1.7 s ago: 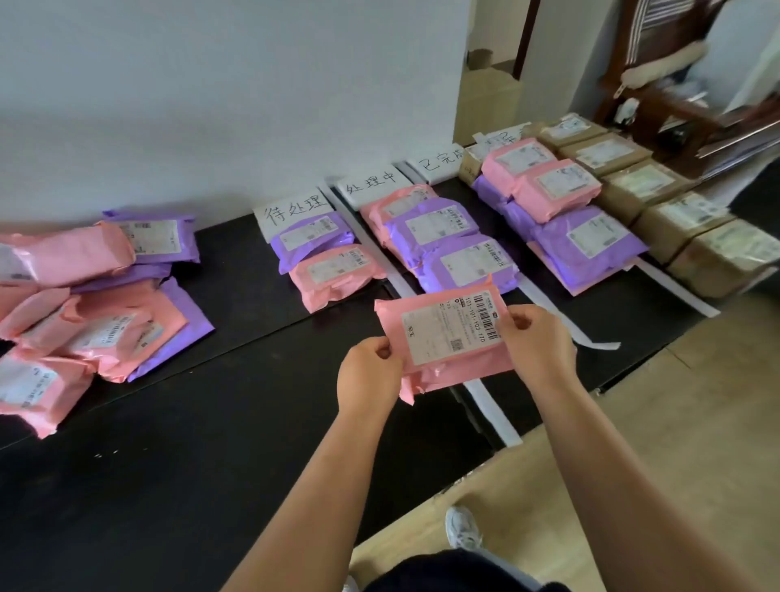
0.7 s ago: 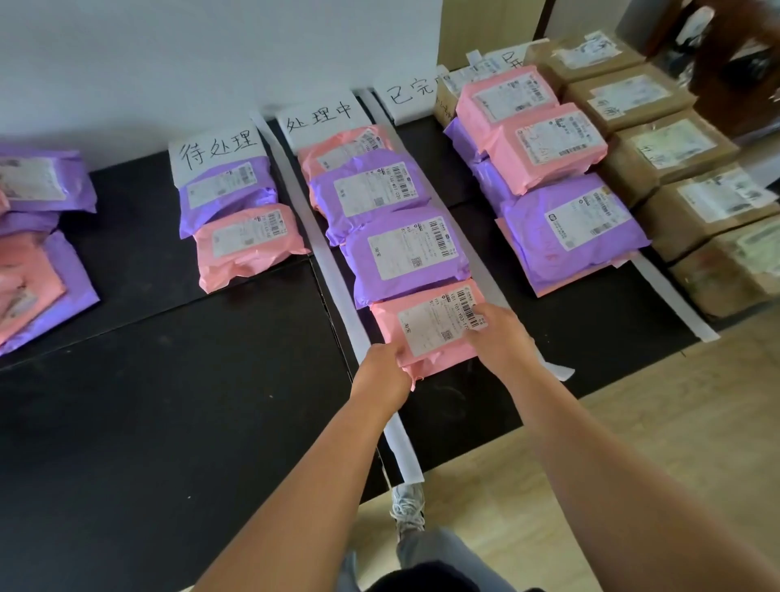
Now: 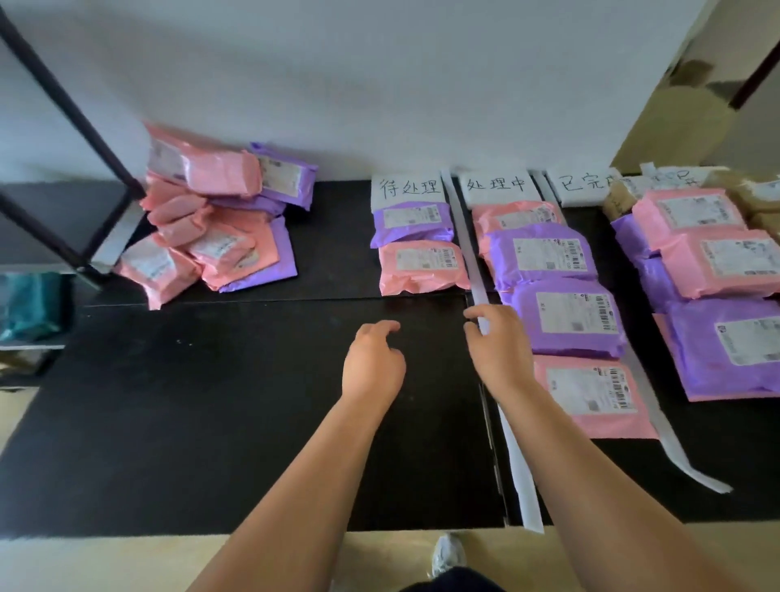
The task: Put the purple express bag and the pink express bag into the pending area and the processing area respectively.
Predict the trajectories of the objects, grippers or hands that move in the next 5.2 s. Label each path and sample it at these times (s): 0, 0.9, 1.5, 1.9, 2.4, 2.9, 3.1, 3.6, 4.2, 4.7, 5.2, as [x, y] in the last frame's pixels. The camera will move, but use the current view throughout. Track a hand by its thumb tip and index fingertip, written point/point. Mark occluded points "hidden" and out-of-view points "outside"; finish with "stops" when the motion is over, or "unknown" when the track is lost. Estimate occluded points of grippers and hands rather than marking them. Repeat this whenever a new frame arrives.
pink express bag with white label: [186, 227] [186, 227] [183, 227] [192, 229] [191, 232] [203, 240] [222, 235] [247, 251] [207, 250] [209, 258] [198, 271]
left hand: [385, 345]/[393, 315] [161, 305]/[179, 281] [138, 238]/[146, 225] [146, 238]/[162, 237] [139, 234]/[155, 226] [146, 231]/[149, 231] [163, 239]/[163, 235] [166, 231]/[154, 200] [131, 226]/[137, 226] [121, 247]/[125, 243] [66, 209]/[88, 213]
right hand: [472, 323]/[467, 311] [234, 292]/[240, 280] [187, 220]/[200, 217] [183, 213]/[194, 223] [188, 231]/[191, 233] [198, 260]/[192, 257] [222, 264]/[222, 261] [264, 229]/[262, 226] [205, 196]/[221, 168] [191, 231]/[187, 239] [165, 233]/[173, 224]

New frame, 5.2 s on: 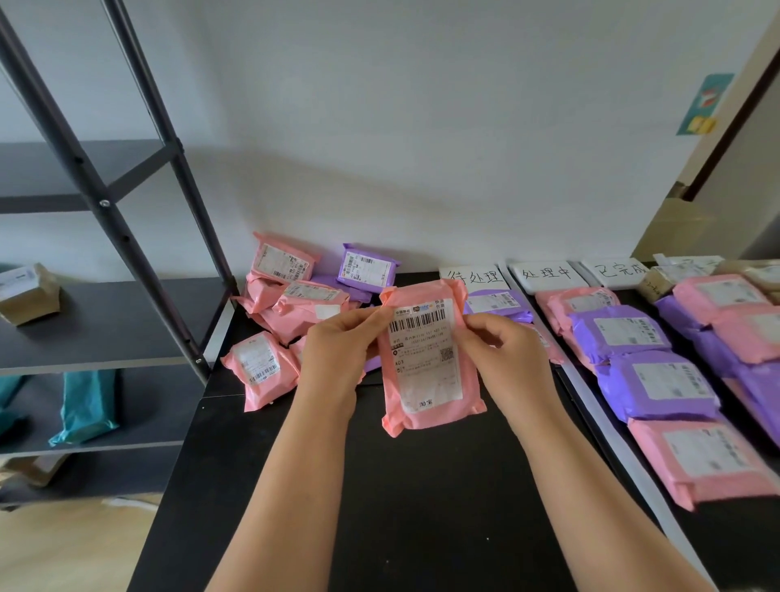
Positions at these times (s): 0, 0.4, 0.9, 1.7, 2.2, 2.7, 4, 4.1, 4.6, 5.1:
pink express bag with white label: [427, 356] [434, 370] [444, 353] [434, 335] [440, 347] [427, 344] [486, 389] [505, 385] [542, 390] [538, 393]
left hand: [387, 311]/[392, 313] [396, 318]/[384, 333] [413, 329]/[413, 343] [390, 304]/[396, 323] [401, 337]/[400, 336] [397, 343]/[399, 343] [437, 367]/[413, 345] [456, 373]/[428, 362] [508, 401]/[512, 400] [517, 402]/[515, 401]
right hand: [455, 326]/[451, 319] [462, 325]/[462, 326] [486, 303]/[484, 306] [467, 319]/[465, 333] [465, 328]/[465, 331] [455, 329]/[455, 337] [555, 375]/[550, 381] [573, 377]/[570, 380] [591, 386]/[584, 390] [577, 390]/[572, 383]

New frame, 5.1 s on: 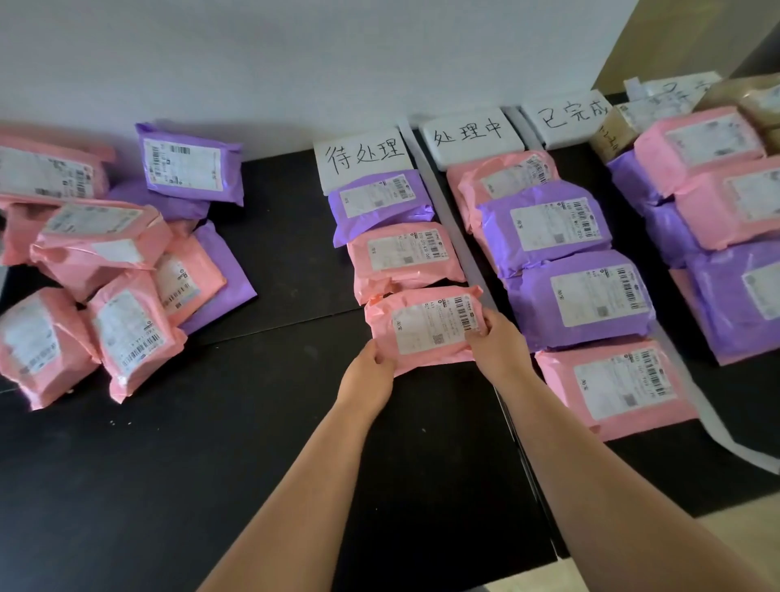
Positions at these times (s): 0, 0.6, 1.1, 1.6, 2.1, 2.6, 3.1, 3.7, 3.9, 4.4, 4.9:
pink express bag with white label: [134, 331] [134, 331] [134, 331] [132, 331] [157, 383] [199, 473] [251, 479] [257, 486] [259, 485] [259, 486] [249, 491]
left hand: [385, 357]/[390, 349] [245, 365]/[207, 342] [71, 401]/[73, 375] [104, 383]/[119, 366] [87, 426]/[102, 398] [175, 467]/[177, 423] [222, 478]/[203, 489] [222, 514]/[212, 514] [218, 503]/[204, 494] [209, 472]/[215, 466] [194, 487]/[199, 484]
right hand: [472, 324]/[470, 310] [384, 308]/[375, 308] [175, 364]/[183, 344] [150, 343]/[166, 337] [198, 380]/[189, 383] [230, 424]/[233, 402] [241, 484]/[261, 454] [263, 484]/[278, 478] [264, 482]/[278, 473] [268, 480]/[278, 471] [247, 475]/[259, 461]

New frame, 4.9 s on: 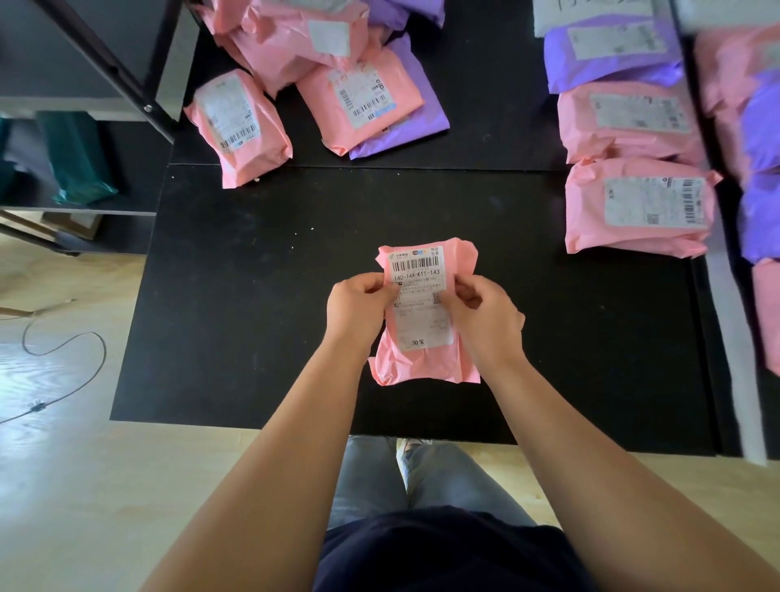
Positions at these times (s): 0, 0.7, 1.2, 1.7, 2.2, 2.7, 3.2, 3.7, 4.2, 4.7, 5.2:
pink express bag with white label: [424, 310] [422, 279] [442, 271] [420, 284] [416, 279] [426, 263] [428, 261] [446, 265] [526, 290] [620, 300] [623, 304]
left hand: [392, 284]/[404, 281] [395, 260]/[393, 258] [403, 265]/[400, 279] [381, 254]/[379, 265] [381, 261]/[382, 267] [401, 287]/[390, 273] [396, 258]/[404, 253] [411, 235]/[425, 235] [492, 232]/[494, 197] [592, 297]/[584, 299] [607, 313]/[618, 326]
right hand: [437, 290]/[445, 284] [466, 254]/[460, 256] [488, 233]/[483, 234] [452, 257]/[457, 268] [450, 269]/[452, 266] [457, 266]/[461, 256] [476, 260]/[485, 247] [495, 242]/[505, 220] [614, 287]/[608, 285] [746, 309]/[739, 307] [727, 320]/[719, 308]

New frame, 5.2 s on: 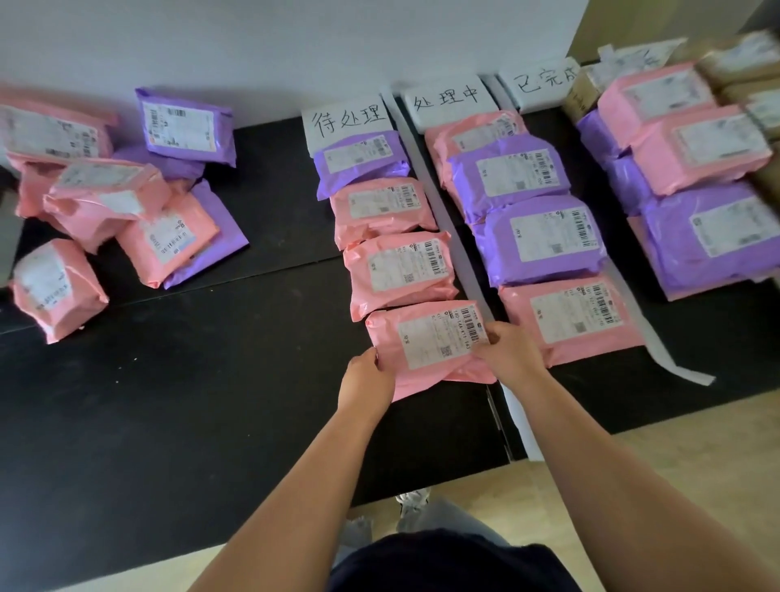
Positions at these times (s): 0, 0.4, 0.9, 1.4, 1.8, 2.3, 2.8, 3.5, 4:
pink express bag with white label: [431, 345] [430, 340] [460, 333] stops
pink express bag with white label: [56, 287] [56, 287] [56, 287] [56, 287] [56, 288] [76, 290] [62, 286] [155, 324] [100, 292]
left hand: [380, 367]/[388, 375] [374, 366]/[359, 335] [248, 358]/[242, 335] [47, 357]/[52, 335] [0, 337]/[21, 317] [16, 324]/[25, 307] outside [29, 298]/[57, 290] outside
right hand: [476, 344]/[473, 334] [476, 336]/[476, 322] [375, 318]/[377, 315] [155, 335]/[165, 315] [64, 303]/[78, 287] [81, 296]/[75, 304] [62, 272]/[61, 275] [97, 261]/[80, 251] [57, 284]/[99, 265]

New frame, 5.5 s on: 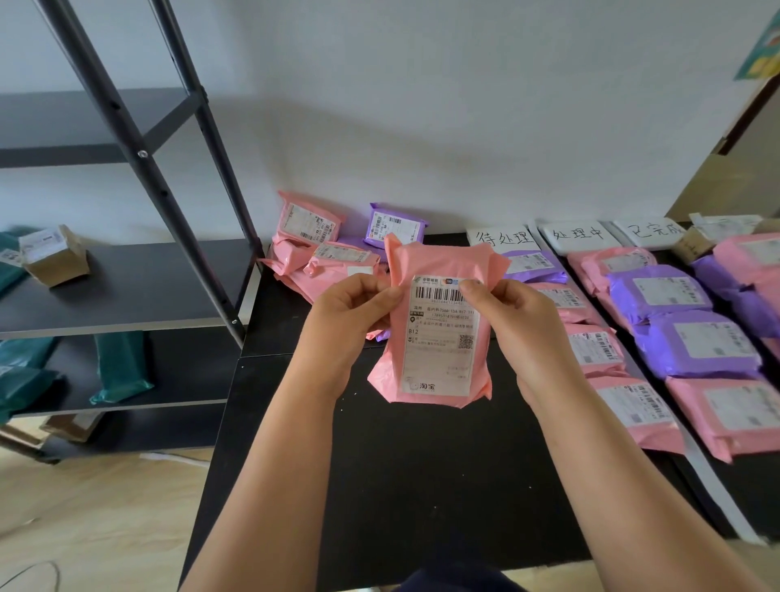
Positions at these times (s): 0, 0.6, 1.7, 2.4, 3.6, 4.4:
pink express bag with white label: [436, 323] [437, 304] [432, 322] [438, 335] [440, 379] [584, 324]
left hand: [395, 290]/[397, 301] [388, 288]/[390, 296] [391, 304]/[391, 309] [399, 325]/[396, 320] [420, 341]/[424, 339] [537, 331]/[526, 325]
right hand: [464, 277]/[476, 311] [468, 278]/[488, 305] [461, 306]/[457, 315] [468, 329]/[462, 324] [498, 356]/[497, 355] [640, 321]/[635, 317]

